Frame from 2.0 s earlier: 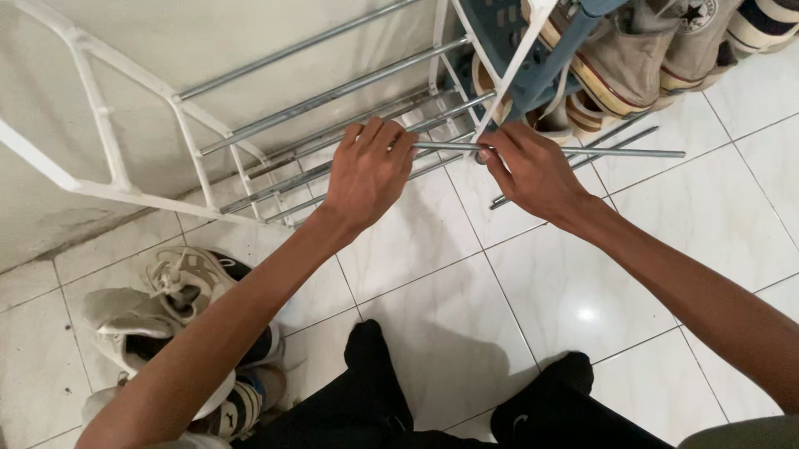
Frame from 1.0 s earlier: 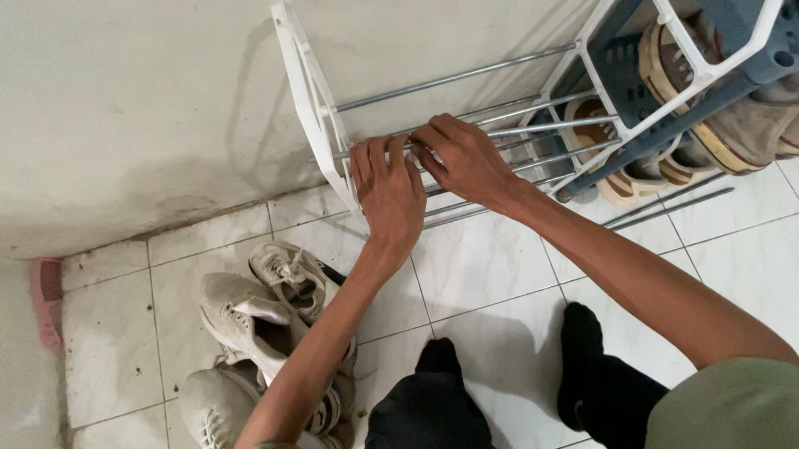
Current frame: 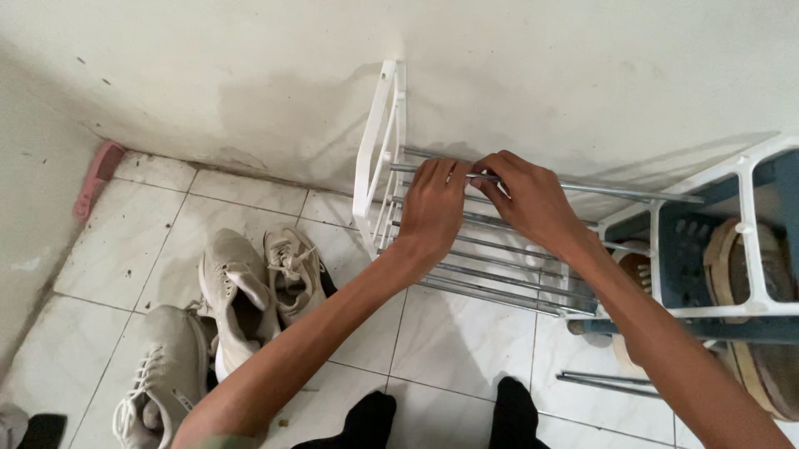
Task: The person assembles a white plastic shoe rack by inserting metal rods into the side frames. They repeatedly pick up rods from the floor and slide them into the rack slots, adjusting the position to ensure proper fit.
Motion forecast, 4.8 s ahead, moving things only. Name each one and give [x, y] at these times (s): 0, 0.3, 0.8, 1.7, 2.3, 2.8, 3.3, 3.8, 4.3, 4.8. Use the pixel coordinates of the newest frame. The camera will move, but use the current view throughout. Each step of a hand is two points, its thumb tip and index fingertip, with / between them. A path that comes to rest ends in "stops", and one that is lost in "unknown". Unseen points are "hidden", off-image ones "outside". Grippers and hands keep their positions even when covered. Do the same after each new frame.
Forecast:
silver metal rod: [544, 183] [571, 161] [569, 160] [579, 160] [574, 146] [579, 157] [576, 150] [579, 161] [579, 153] [577, 154]
left hand: [449, 192]/[466, 167] [435, 163]/[430, 130] [411, 156]/[391, 105] [420, 148]/[388, 100] [415, 151]/[384, 101] [417, 156]/[389, 100] [422, 158]/[388, 103] [423, 161]/[388, 102] [418, 162]/[389, 102] [414, 159]/[388, 100]
right hand: [475, 183]/[476, 174] [480, 137]/[490, 139] [479, 127]/[486, 131] [480, 127]/[486, 126] [480, 122]/[482, 119] [476, 122]/[484, 125] [474, 125]/[474, 120] [468, 124]/[475, 121] [473, 119]/[473, 118] [475, 129]/[481, 117]

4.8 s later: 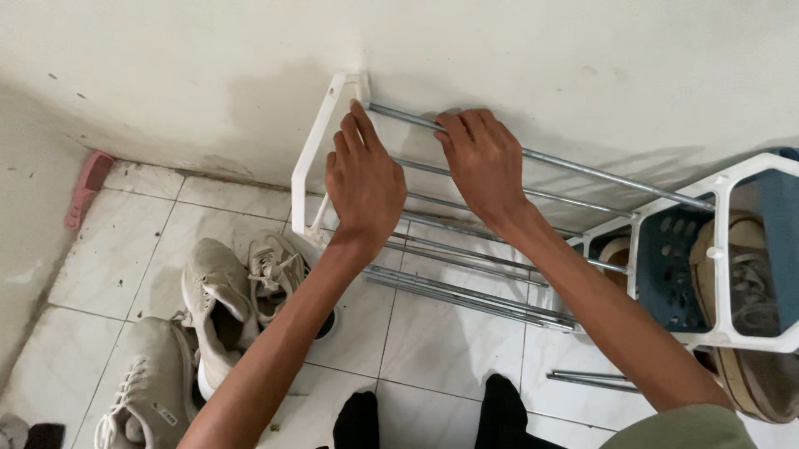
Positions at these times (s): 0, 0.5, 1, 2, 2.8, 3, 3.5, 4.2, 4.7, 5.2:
silver metal rod: [541, 157] [540, 155] [546, 157] [522, 154] [522, 151] [518, 149] [514, 146] [506, 154] stops
white plastic shoe rack: [477, 234] [476, 239] [481, 232] [500, 235] [507, 237] [501, 238] [499, 242] stops
left hand: [380, 163]/[348, 104] [375, 166]/[349, 108] [426, 159]/[384, 99] [688, 208]/[727, 186] [664, 199]/[712, 170] [666, 192]/[703, 168] [662, 186]/[689, 167] [645, 182]/[678, 162] [659, 182]/[696, 162] [668, 179]/[707, 159]
right hand: [437, 132]/[441, 120] [448, 132]/[453, 127] [453, 131]/[462, 128] [684, 244]/[725, 206] [723, 239]/[731, 205] [720, 243]/[729, 208] [717, 244]/[732, 211] [713, 251]/[729, 208] [711, 245]/[725, 206] [712, 242]/[722, 206]

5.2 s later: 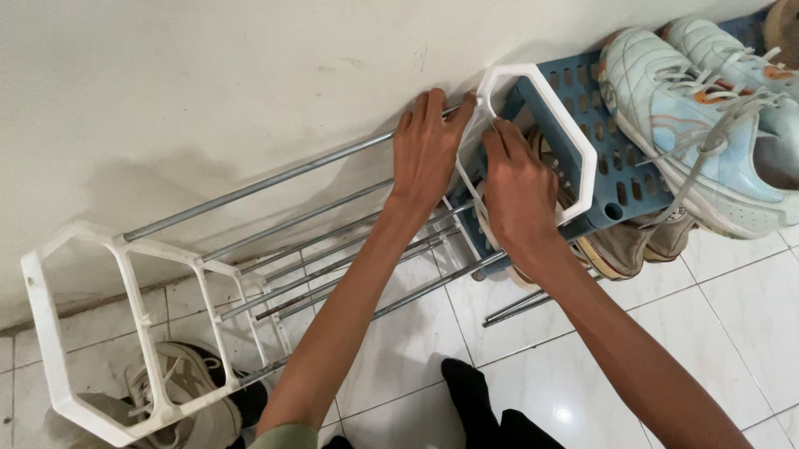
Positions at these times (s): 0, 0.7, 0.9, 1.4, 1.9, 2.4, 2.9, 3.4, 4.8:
silver metal rod: [303, 168] [301, 170] [299, 173] [301, 180] [301, 187] [298, 182] [298, 187] [298, 184] [311, 184]
white plastic shoe rack: [340, 262] [338, 263] [336, 266] [337, 272] [339, 277] [336, 272] [340, 278] [339, 276] [350, 276]
left hand: [450, 125]/[467, 95] [447, 126]/[460, 97] [456, 120]/[453, 110] [457, 123]/[452, 122] [459, 119]/[448, 127] [424, 129]/[411, 138] [431, 124]/[421, 143] [427, 131]/[419, 130] [436, 131]/[417, 140]
right hand: [504, 166]/[492, 134] [500, 164]/[490, 129] [488, 145]/[493, 99] [480, 139]/[487, 119] [480, 147]/[490, 108] [481, 149]/[487, 119] [477, 143]/[489, 111] [477, 147]/[491, 108] [482, 142]/[492, 112]

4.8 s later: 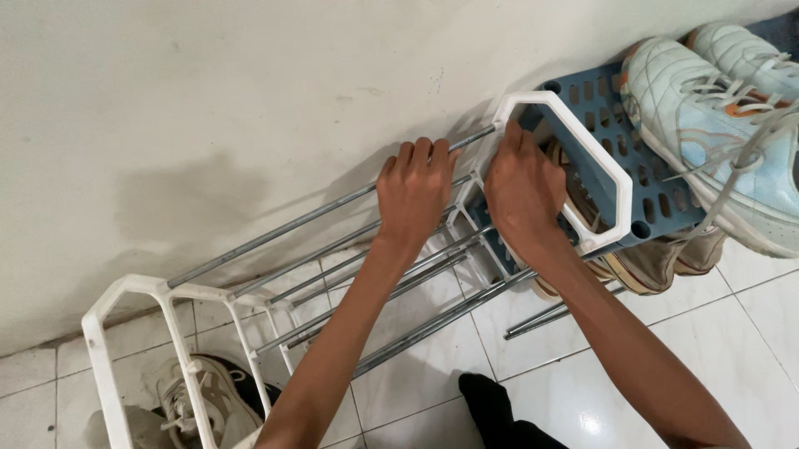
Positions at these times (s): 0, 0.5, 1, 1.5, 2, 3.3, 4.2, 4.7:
silver metal rod: [335, 205] [327, 208] [337, 191] [354, 177] [363, 158] [360, 168] [363, 157] [363, 157]
white plastic shoe rack: [368, 293] [367, 293] [367, 284] [360, 281] [360, 281] [360, 276] [375, 265] [375, 265]
left hand: [456, 152]/[438, 161] [457, 148]/[445, 163] [452, 146]/[451, 147] [331, 195]/[334, 180] [240, 250]/[224, 225] [187, 301]/[120, 270] [250, 294]/[211, 258] [356, 278]/[322, 243]
right hand: [501, 161]/[510, 133] [507, 168]/[516, 134] [482, 168]/[501, 129] [355, 206]/[346, 189] [282, 208]/[286, 208] [136, 259]/[157, 258] [245, 263]/[225, 245] [369, 274]/[376, 225]

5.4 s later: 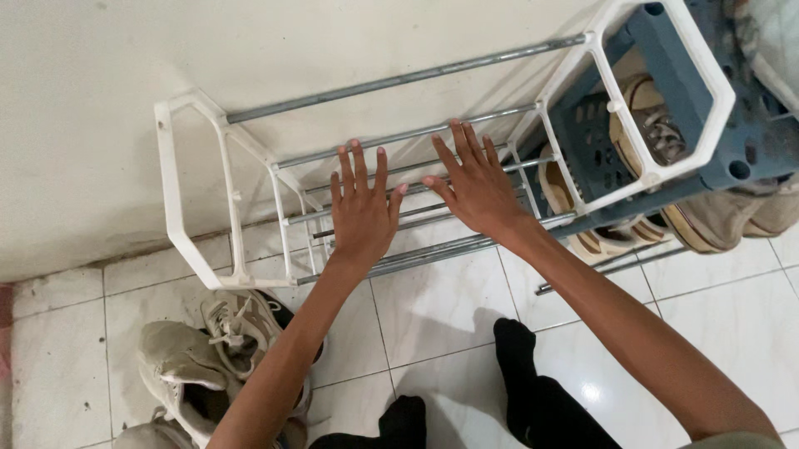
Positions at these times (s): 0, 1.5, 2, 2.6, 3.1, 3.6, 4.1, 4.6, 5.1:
tarnished metal rod: [612, 269] [612, 269] [612, 269] [608, 268] [613, 274] [604, 283] [608, 262] [527, 229] [435, 196]
left hand: [404, 188]/[381, 150] [617, 284]/[639, 274] [605, 299]/[613, 296] [571, 296]/[581, 289] [577, 296]/[581, 290] [560, 300]/[585, 288] [539, 294]/[565, 279] [434, 271]/[461, 250] [332, 258]/[348, 227]
right hand: [426, 182]/[437, 136] [674, 277]/[687, 284] [670, 299]/[673, 292] [623, 290]/[622, 280] [627, 289]/[625, 279] [643, 303]/[650, 298] [636, 307]/[646, 297] [520, 279]/[530, 268] [398, 239]/[402, 233]

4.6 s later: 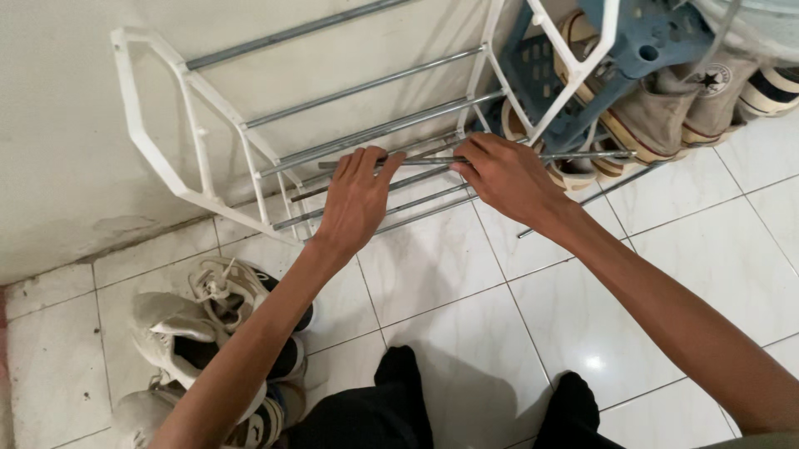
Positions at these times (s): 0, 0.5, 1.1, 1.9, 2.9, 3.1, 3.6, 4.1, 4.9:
tarnished metal rod: [478, 160] [370, 142] [368, 124] [373, 80] [371, 69] [368, 68] [372, 86] [369, 71] [364, 84]
left hand: [378, 179]/[397, 153] [284, 185]/[293, 150] [287, 182]/[286, 142] [262, 191]/[227, 149] [273, 180]/[224, 153] [280, 162]/[244, 168] [278, 170]/[237, 158] [280, 162]/[244, 165] [277, 169]/[243, 165]
right hand: [454, 171]/[462, 160] [340, 152]/[343, 147] [302, 152]/[300, 142] [288, 109]/[296, 105] [276, 111]/[290, 109] [273, 107]/[283, 107] [281, 116]/[297, 125] [257, 114]/[262, 108] [240, 128]/[246, 118]

